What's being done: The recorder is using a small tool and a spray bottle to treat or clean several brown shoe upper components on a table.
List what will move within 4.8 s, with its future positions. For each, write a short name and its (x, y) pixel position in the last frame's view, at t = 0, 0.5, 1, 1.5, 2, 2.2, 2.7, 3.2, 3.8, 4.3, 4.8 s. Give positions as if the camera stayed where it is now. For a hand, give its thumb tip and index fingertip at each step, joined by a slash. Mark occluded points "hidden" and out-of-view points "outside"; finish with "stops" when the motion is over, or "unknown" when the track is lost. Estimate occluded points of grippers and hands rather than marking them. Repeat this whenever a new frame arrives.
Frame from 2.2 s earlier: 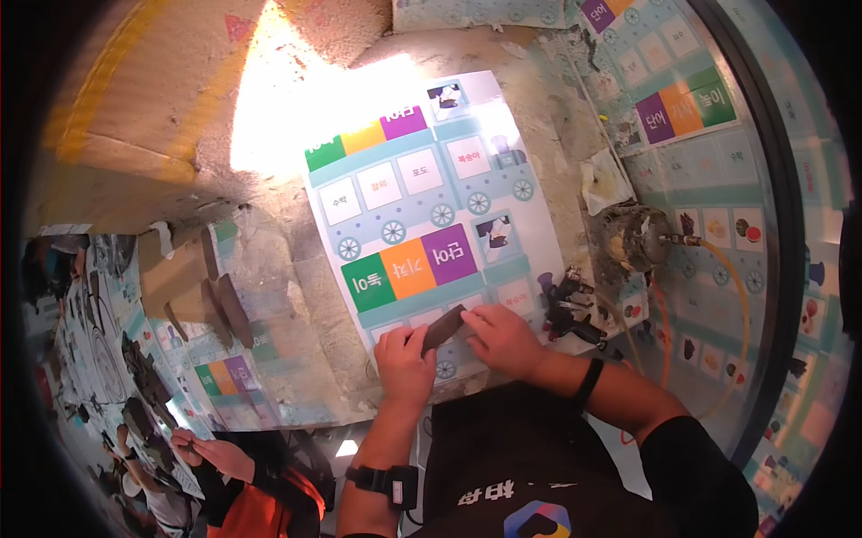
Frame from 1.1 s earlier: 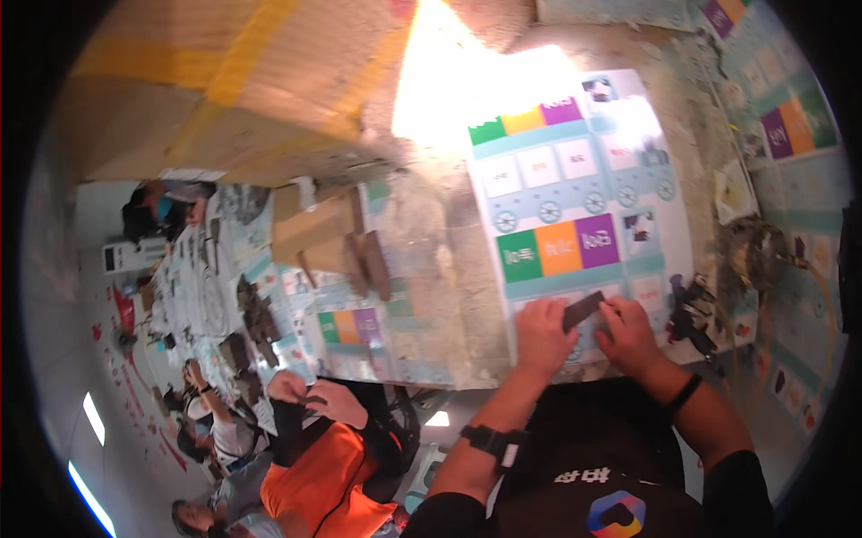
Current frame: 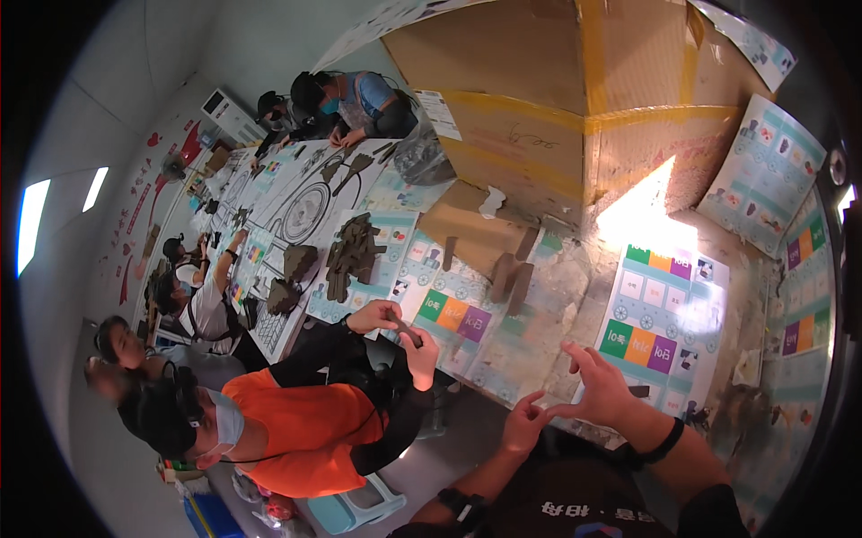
long brown shoe upper strip: (636, 391) (636, 391) (636, 391) (636, 391) (655, 378) stops
left hand: (550, 408)/(543, 391) (546, 408)/(544, 398) (540, 398)/(539, 390) (581, 421)/(577, 403) (605, 407)/(615, 387) stops
right hand: (554, 406)/(567, 342) (508, 327)/(508, 307) (534, 349)/(534, 331) (634, 414)/(637, 406) (631, 412)/(636, 399) (632, 411)/(638, 398) (633, 410)/(640, 396) (629, 412)/(636, 396) stops

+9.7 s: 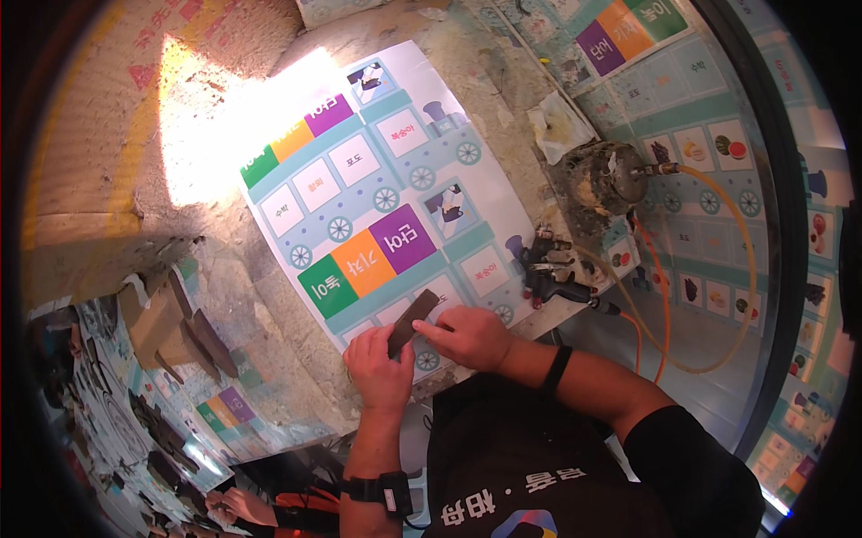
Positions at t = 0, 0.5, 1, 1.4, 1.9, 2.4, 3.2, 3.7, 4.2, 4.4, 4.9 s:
long brown shoe upper strip: (409, 321) (407, 324) (407, 324) (407, 324) (407, 323) (407, 324) (408, 323) (411, 323) (401, 330) (398, 330) (383, 363)
right hand: (435, 341)/(419, 327) (431, 346)/(418, 325) (433, 352)/(413, 330) (433, 352)/(414, 329) (433, 350)/(415, 326) (432, 350)/(414, 328) (433, 352)/(413, 329) (442, 361)/(414, 337) (449, 345)/(421, 320) (444, 335)/(418, 311) (406, 410)/(367, 384)

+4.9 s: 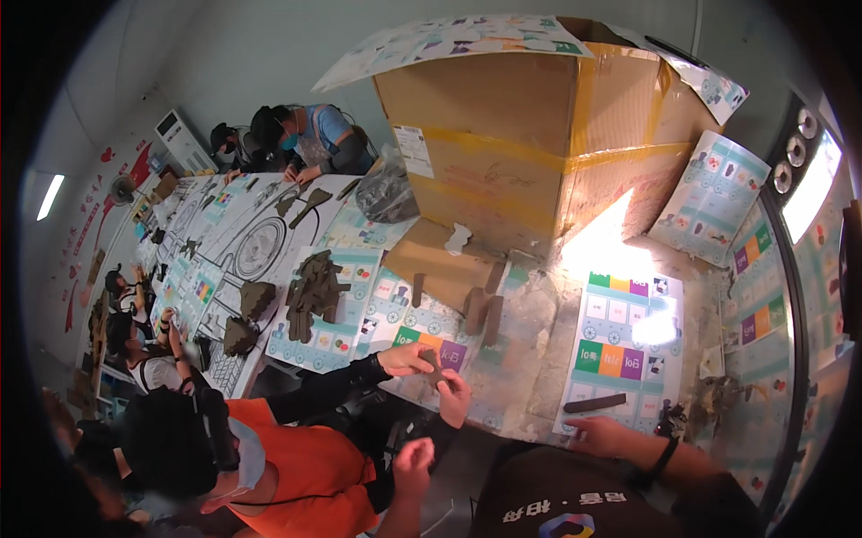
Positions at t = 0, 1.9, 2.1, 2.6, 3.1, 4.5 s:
brown shoe upper strip: (434, 367) (387, 350) (385, 352) stops
left hand: (435, 447)/(433, 439) (387, 373)/(390, 372) (381, 370)/(384, 374) (390, 370)/(382, 358) stops
right hand: (574, 439)/(569, 411) (394, 360)/(398, 351) (386, 356)/(392, 354) (395, 360)/(401, 350) (402, 369)/(397, 349) (400, 373)/(395, 351)

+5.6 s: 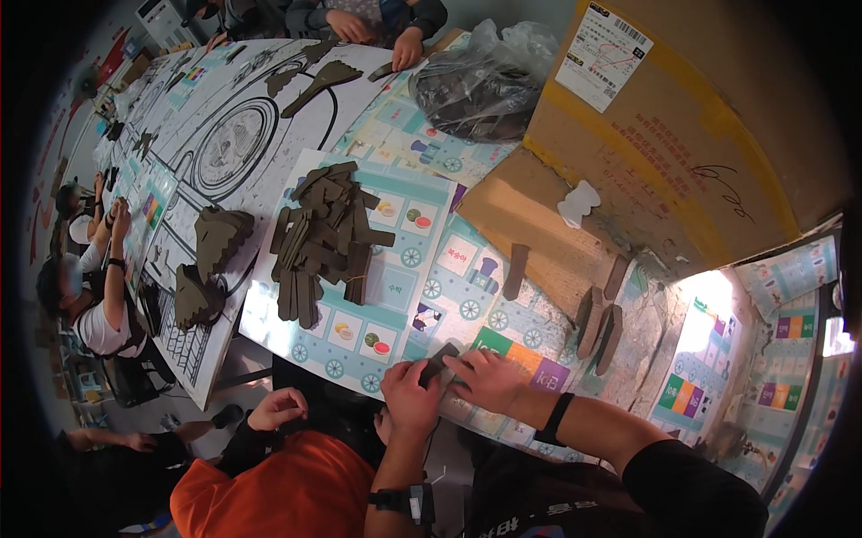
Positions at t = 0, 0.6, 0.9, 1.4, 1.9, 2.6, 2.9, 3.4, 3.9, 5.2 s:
brown shoe upper strip: (438, 363) (437, 363) (435, 362) (434, 356) (419, 362) stops
left hand: (435, 378)/(424, 364) (434, 377)/(424, 363) (441, 394)/(430, 373) (446, 375)/(437, 365) (477, 437)/(461, 420) (499, 518)/(489, 509) (516, 511)/(507, 500) outside (541, 490)/(531, 469) (551, 495)/(537, 476)
right hand: (455, 388)/(447, 359) (454, 394)/(442, 367) (454, 394)/(441, 364) (451, 492)/(445, 496) outside (588, 492)/(577, 488) (613, 489)/(600, 489) (626, 503)/(615, 494) (653, 462)/(656, 456) (644, 475)/(660, 457)

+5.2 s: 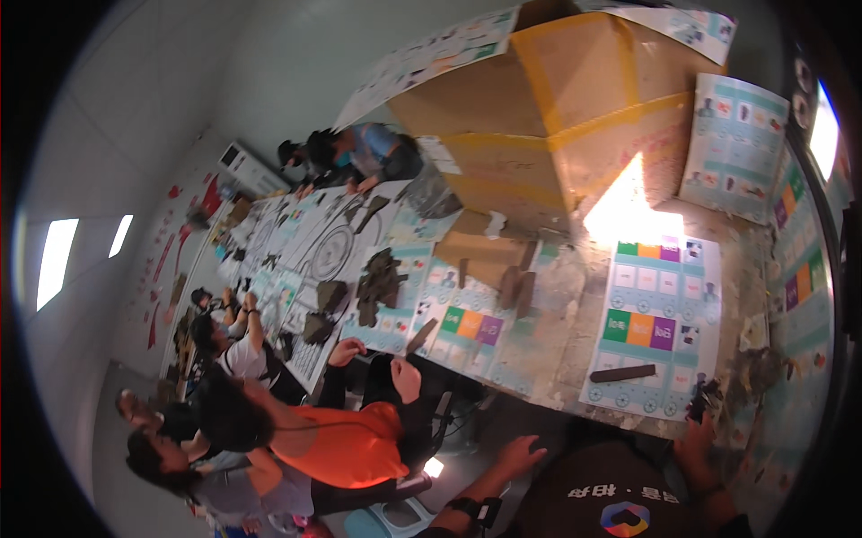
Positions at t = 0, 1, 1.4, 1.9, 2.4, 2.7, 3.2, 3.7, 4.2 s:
black spray gun with orange hose: (699, 406) (699, 406) (699, 406) (699, 406) (699, 406) (699, 406) (702, 404) (689, 406) (656, 387)
left hand: (544, 451)/(534, 436) (444, 374)/(423, 361) (279, 366)/(269, 336) (227, 400)/(224, 355) (444, 355)/(425, 344) (525, 373)/(516, 359) (607, 408)/(615, 381) stops
right hand: (676, 445)/(690, 421) (694, 430)/(698, 415) (691, 436)/(698, 425) (691, 437)/(696, 425) (702, 423)/(703, 411) (698, 436)/(713, 412) (699, 433)/(710, 406) (673, 436)/(679, 422) (642, 418)/(647, 407)

